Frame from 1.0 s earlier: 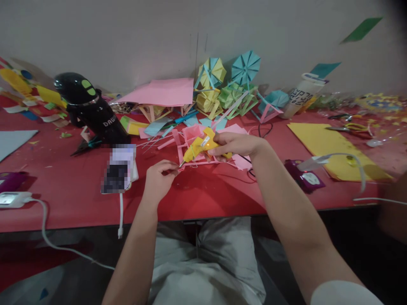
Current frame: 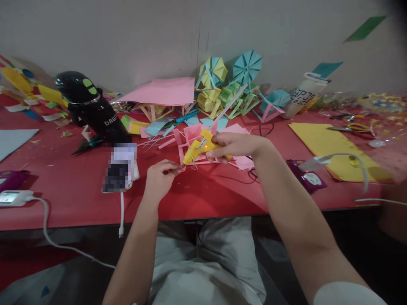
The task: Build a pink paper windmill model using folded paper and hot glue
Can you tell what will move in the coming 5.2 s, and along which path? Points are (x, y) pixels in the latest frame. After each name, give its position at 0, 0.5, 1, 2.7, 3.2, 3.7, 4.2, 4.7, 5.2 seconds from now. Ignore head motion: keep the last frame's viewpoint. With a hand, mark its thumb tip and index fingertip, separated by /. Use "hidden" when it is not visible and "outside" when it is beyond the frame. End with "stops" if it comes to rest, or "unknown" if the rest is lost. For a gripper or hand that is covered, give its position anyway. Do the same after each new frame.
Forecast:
yellow hot glue gun: (201, 147) (201, 147) (203, 145) (256, 130) stops
pink paper paddle wheel on an axle: (194, 135) (194, 135) (194, 135) (194, 135) (194, 135) (196, 142) stops
left hand: (179, 170)/(182, 170) (179, 169)/(181, 170) (180, 169)/(182, 169) (178, 165)/(178, 164) (175, 165)/(172, 150) (182, 167)/(176, 141) (175, 154)/(174, 144) (177, 146)/(175, 142) (179, 145)/(177, 142)
right hand: (204, 160)/(215, 158) (204, 160)/(217, 157) (206, 158)/(220, 156) (250, 136)/(253, 134) (238, 144)/(239, 145) (215, 137)/(216, 138) (212, 140)/(213, 141) stops

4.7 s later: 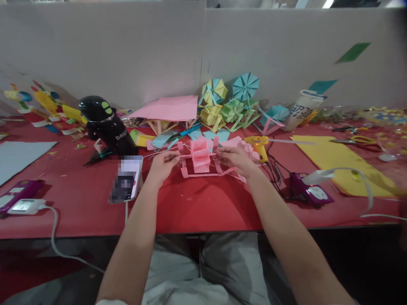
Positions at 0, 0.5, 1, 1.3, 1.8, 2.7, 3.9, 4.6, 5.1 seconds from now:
pink paper paddle wheel on an axle: (200, 156) (201, 156) (203, 153) (202, 152) (200, 153) (202, 156) (205, 161) stops
left hand: (181, 158)/(180, 154) (183, 157)/(181, 154) (181, 153)/(179, 152) (179, 154)/(176, 141) (178, 155)/(181, 150) (173, 174)/(182, 153) (189, 176)/(187, 159) (189, 173)/(187, 162) (187, 169)/(187, 161)
right hand: (214, 153)/(217, 152) (214, 154)/(216, 153) (218, 151)/(220, 149) (217, 149)/(219, 148) (216, 151)/(217, 150) (217, 151)/(219, 150) (220, 157)/(222, 156) stops

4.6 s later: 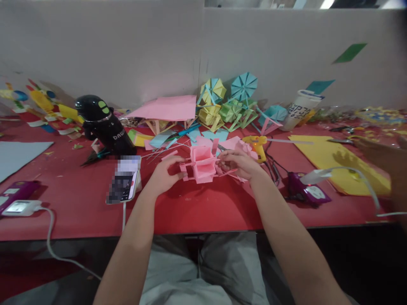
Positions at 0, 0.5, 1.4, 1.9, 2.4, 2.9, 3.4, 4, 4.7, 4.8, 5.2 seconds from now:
left hand: (188, 173)/(186, 162) (185, 169)/(186, 161) (186, 167)/(184, 164) (187, 166)/(184, 166) (187, 166)/(184, 161) (186, 166)/(184, 163) (184, 165)/(184, 164) (184, 164)/(184, 164) stops

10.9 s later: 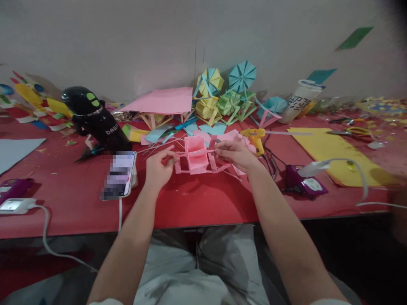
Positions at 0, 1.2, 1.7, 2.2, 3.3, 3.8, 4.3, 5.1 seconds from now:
pink paper paddle wheel on an axle: (196, 153) (197, 153) (196, 153) (197, 153) (198, 151) (198, 151) (197, 151) (186, 144)
pink paper stand frame: (196, 168) (196, 168) (196, 168) (196, 168) (196, 168) (196, 168) (196, 168) (196, 159)
left hand: (176, 157)/(178, 157) (175, 157)/(178, 157) (175, 157)/(178, 157) (175, 156)/(178, 156) (180, 156)/(179, 153) (179, 156)/(179, 155) (177, 155)/(178, 154) (198, 169)/(202, 168)

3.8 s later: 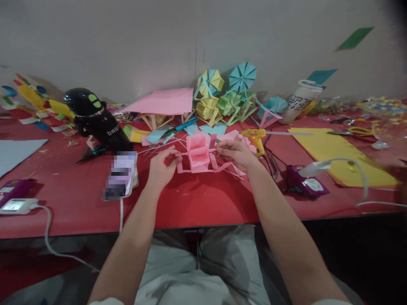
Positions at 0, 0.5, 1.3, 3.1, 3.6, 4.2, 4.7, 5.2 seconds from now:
yellow hot glue gun: (255, 135) (255, 135) (255, 135) (255, 135) (246, 135) (226, 143) (226, 143) (235, 141)
pink paper paddle wheel on an axle: (198, 152) (198, 152) (187, 145) (200, 136) stops
pink paper stand frame: (198, 168) (198, 168) (196, 159) (204, 152) stops
left hand: (180, 157)/(180, 155) (178, 155)/(179, 155) (199, 169)/(203, 168) (200, 145)/(206, 148) stops
right hand: (216, 151)/(216, 148) (216, 151)/(216, 148) (208, 151)/(208, 147) (252, 144)/(259, 147) (237, 142)/(238, 144) (223, 149)/(228, 152) (222, 148)/(227, 152) (229, 146)/(233, 149)

